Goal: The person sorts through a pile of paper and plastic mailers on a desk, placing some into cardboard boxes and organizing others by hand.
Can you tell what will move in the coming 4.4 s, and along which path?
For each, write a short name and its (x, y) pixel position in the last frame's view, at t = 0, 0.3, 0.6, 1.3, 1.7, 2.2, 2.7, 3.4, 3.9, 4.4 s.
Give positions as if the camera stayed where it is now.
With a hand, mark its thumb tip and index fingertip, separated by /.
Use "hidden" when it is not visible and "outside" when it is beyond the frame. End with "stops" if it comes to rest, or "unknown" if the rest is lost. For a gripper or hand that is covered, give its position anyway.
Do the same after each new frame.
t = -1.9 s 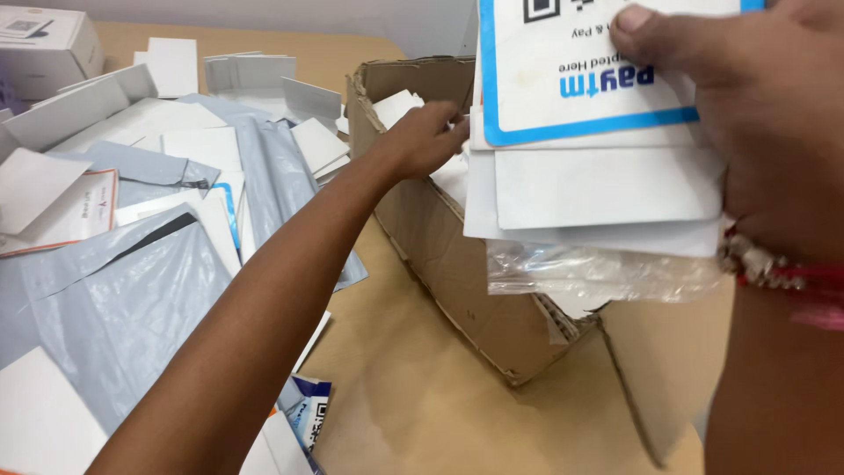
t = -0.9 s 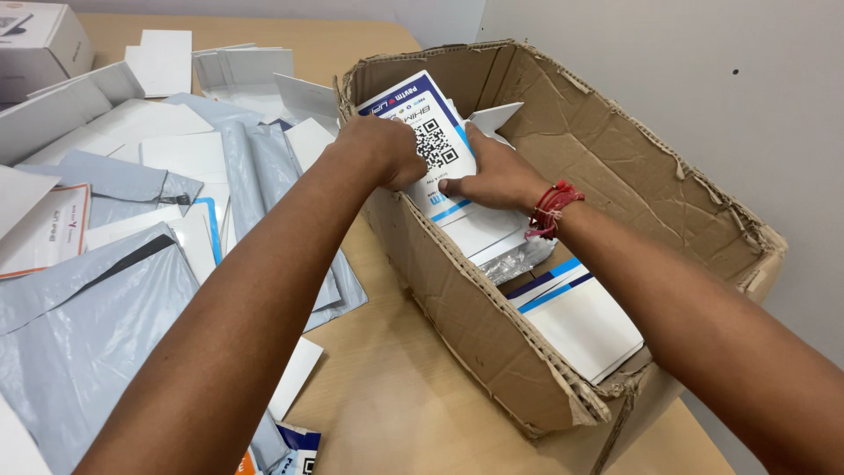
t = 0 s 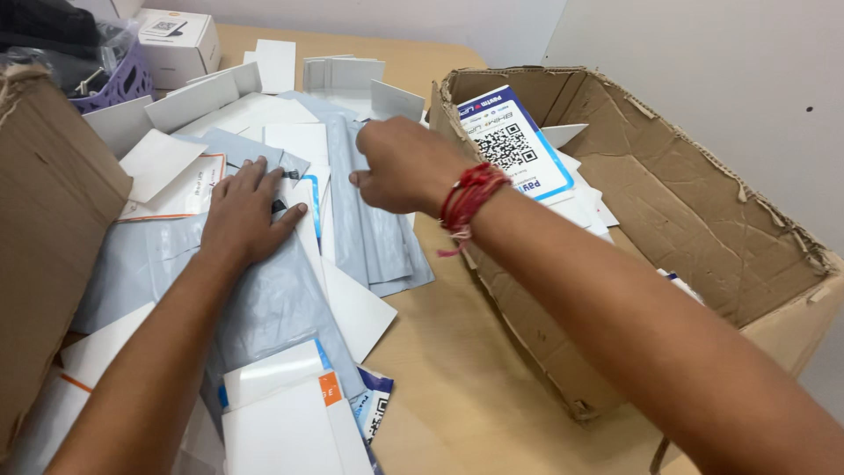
bundle of grey plastic mailers with white card: (350, 198) (350, 198) (335, 190) (343, 186) (391, 139) (247, 149) (178, 164) (181, 149) (250, 130) (229, 166)
left hand: (303, 208)/(278, 167) (287, 209)/(267, 177) (285, 207)/(266, 174) (351, 235)/(308, 171) (325, 239)/(286, 181) (316, 215)/(264, 155) (216, 171)/(275, 169) (225, 169)/(262, 164) (269, 173)/(228, 151) (246, 171)/(221, 162)
right hand: (358, 180)/(376, 163) (343, 200)/(384, 189) (365, 200)/(367, 208) (359, 204)/(358, 195) (411, 178)/(410, 163) (325, 246)/(319, 225) (316, 246)/(305, 212) (302, 287)/(290, 230) (355, 216)/(343, 213) (316, 215)/(331, 185)

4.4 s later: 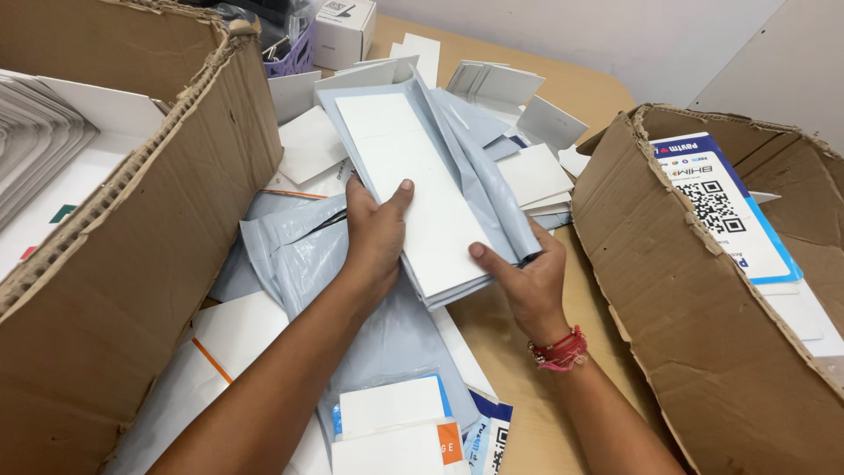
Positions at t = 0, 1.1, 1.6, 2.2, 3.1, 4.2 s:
bundle of grey plastic mailers with white card: (425, 185) (584, 210) outside (744, 233) (736, 231) (736, 231)
stack of white cards with blue-edged QR card: (455, 346) (455, 346) (455, 346) (455, 346) (455, 346) (440, 254)
left hand: (410, 184)/(382, 168) (533, 190)/(507, 158) outside/(807, 139) (731, 265)/(687, 242) (487, 200)/(472, 171) (383, 234)/(371, 203)
right hand: (473, 248)/(487, 217) (556, 252)/(613, 180) outside (723, 278)/(771, 245) (699, 209)/(719, 151) (457, 240)/(458, 245)

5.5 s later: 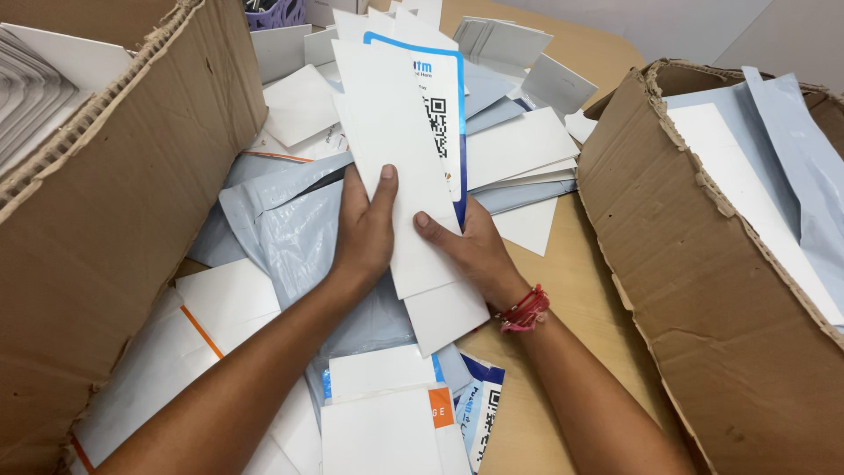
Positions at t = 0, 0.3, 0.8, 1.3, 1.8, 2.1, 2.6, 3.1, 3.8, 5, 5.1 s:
stack of white cards with blue-edged QR card: (409, 172) (435, 170) (389, 184) (396, 191) (419, 203) (406, 158) (428, 153) (431, 167) (423, 173) (435, 152) (450, 151)
left hand: (391, 165)/(387, 155) (410, 163)/(426, 168) (382, 159)/(387, 159) (391, 153)/(383, 141) (372, 160)/(344, 130) (346, 148)/(306, 127) (394, 152)/(388, 134) (292, 102)/(323, 105) (332, 108)/(303, 114) (352, 96)/(285, 88) (365, 108)/(357, 89)
right hand: (420, 218)/(422, 204) (447, 211)/(442, 196) (435, 231)/(422, 228) (449, 252)/(437, 217) (522, 216)/(484, 218) (623, 219)/(532, 171) (493, 205)/(508, 176) (497, 204)/(517, 172) (529, 180)/(529, 176) (496, 205)/(517, 180) (513, 211)/(532, 185)

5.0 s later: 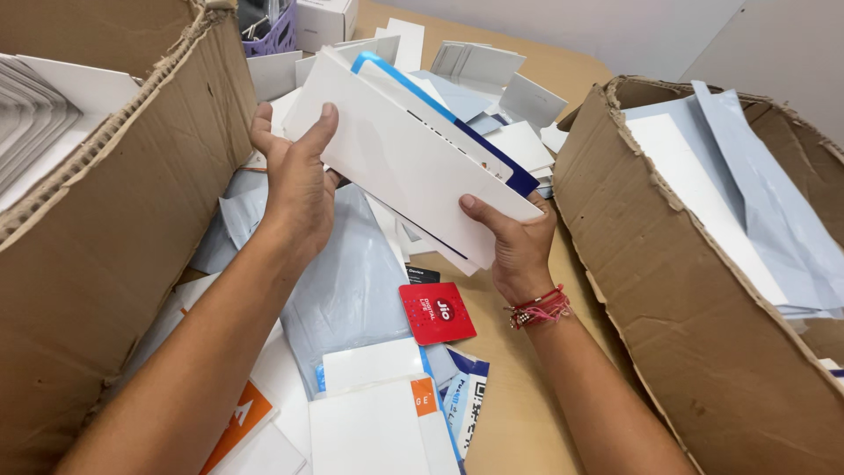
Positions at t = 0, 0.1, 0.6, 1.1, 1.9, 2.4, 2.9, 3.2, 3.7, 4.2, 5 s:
stack of white cards with blue-edged QR card: (409, 158) (420, 156) (592, 113) (723, 139) (666, 231) (683, 226) (699, 219) (709, 215) stops
stack of white cards with plastic-wrapped QR card: (524, 145) (524, 145) (524, 145) (524, 145) (524, 145) (524, 145) (524, 145) (524, 145) (477, 169) (498, 165) (496, 168)
left hand: (330, 113)/(272, 109) (342, 123)/(335, 106) (533, 45)/(539, 39) (708, 101)/(670, 110) (688, 212)/(679, 186) (709, 166)/(703, 151) (438, 204)/(418, 163) (399, 217)/(355, 171) (397, 217)/(370, 161) (443, 225)/(442, 180) (437, 181)/(440, 172)
right hand: (465, 203)/(485, 180) (480, 207)/(497, 184) (611, 303)/outside (785, 266)/outside (727, 239)/(725, 224) (746, 214)/(771, 205) (605, 154)/(625, 130) (461, 184)/(489, 183) (498, 185)/(522, 188) (491, 178)/(489, 185) (491, 188)/(499, 202)

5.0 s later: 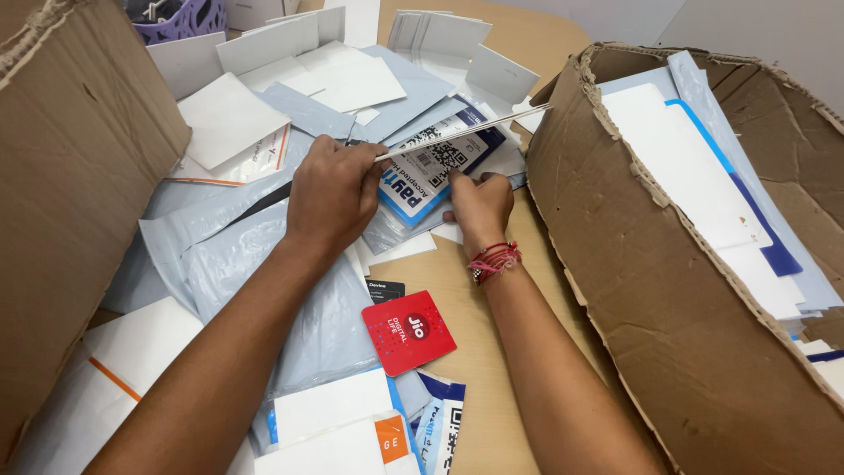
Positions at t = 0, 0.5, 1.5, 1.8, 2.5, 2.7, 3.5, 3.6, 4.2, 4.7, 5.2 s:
stack of white cards with plastic-wrapped QR card: (446, 148) (455, 158) (453, 121) (418, 114) (396, 135) (399, 134) (628, 114) (724, 117) (788, 174) (705, 178) (744, 239)
left hand: (382, 166)/(385, 154) (423, 216)/(392, 167) (373, 152)/(377, 127) (374, 156)/(370, 132) (390, 171)/(375, 145) (392, 172)/(374, 146) (581, 109)/(535, 63) (670, 92)/(611, 58) (778, 189)/(681, 98) (691, 223)/(645, 166) (660, 203)/(665, 133)
right hand: (452, 170)/(463, 184) (480, 165)/(448, 181) (456, 163)/(456, 139) (416, 153)/(424, 130) (406, 168)/(448, 110) (408, 169)/(457, 124) (654, 89)/(636, 67) (761, 71)/(736, 61) (793, 172)/(787, 159) (686, 193)/(717, 159) (681, 180)/(680, 132)

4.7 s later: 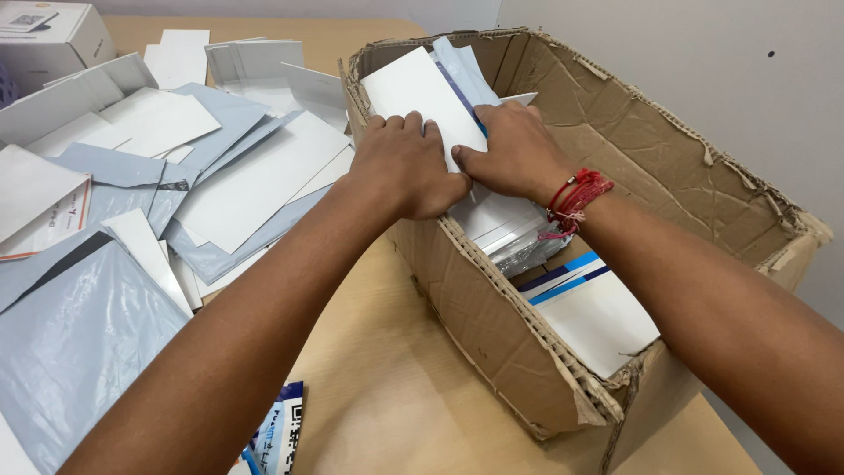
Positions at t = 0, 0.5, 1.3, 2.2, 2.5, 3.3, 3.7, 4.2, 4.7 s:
stack of white cards with plastic-wrapped QR card: (446, 139) (450, 188) (338, 156) stops
stack of glossy white cards: (156, 121) (156, 121) (156, 121) (156, 114) (154, 110) (131, 103) (178, 133) (73, 131) (72, 206)
left hand: (456, 180)/(421, 138) (410, 170)/(398, 108) (176, 266)/(149, 223) (188, 260)/(159, 232) (190, 262)/(163, 236) (185, 261)/(163, 232) (165, 260)/(145, 231) outside/(24, 188) outside
right hand: (459, 154)/(480, 118) (417, 146)/(412, 105) (161, 198)/(157, 171) (153, 130)/(205, 111) (149, 122)/(200, 110) (135, 98)/(158, 101) (207, 123)/(208, 111) (197, 165)/(217, 141) (183, 248)/(216, 195)

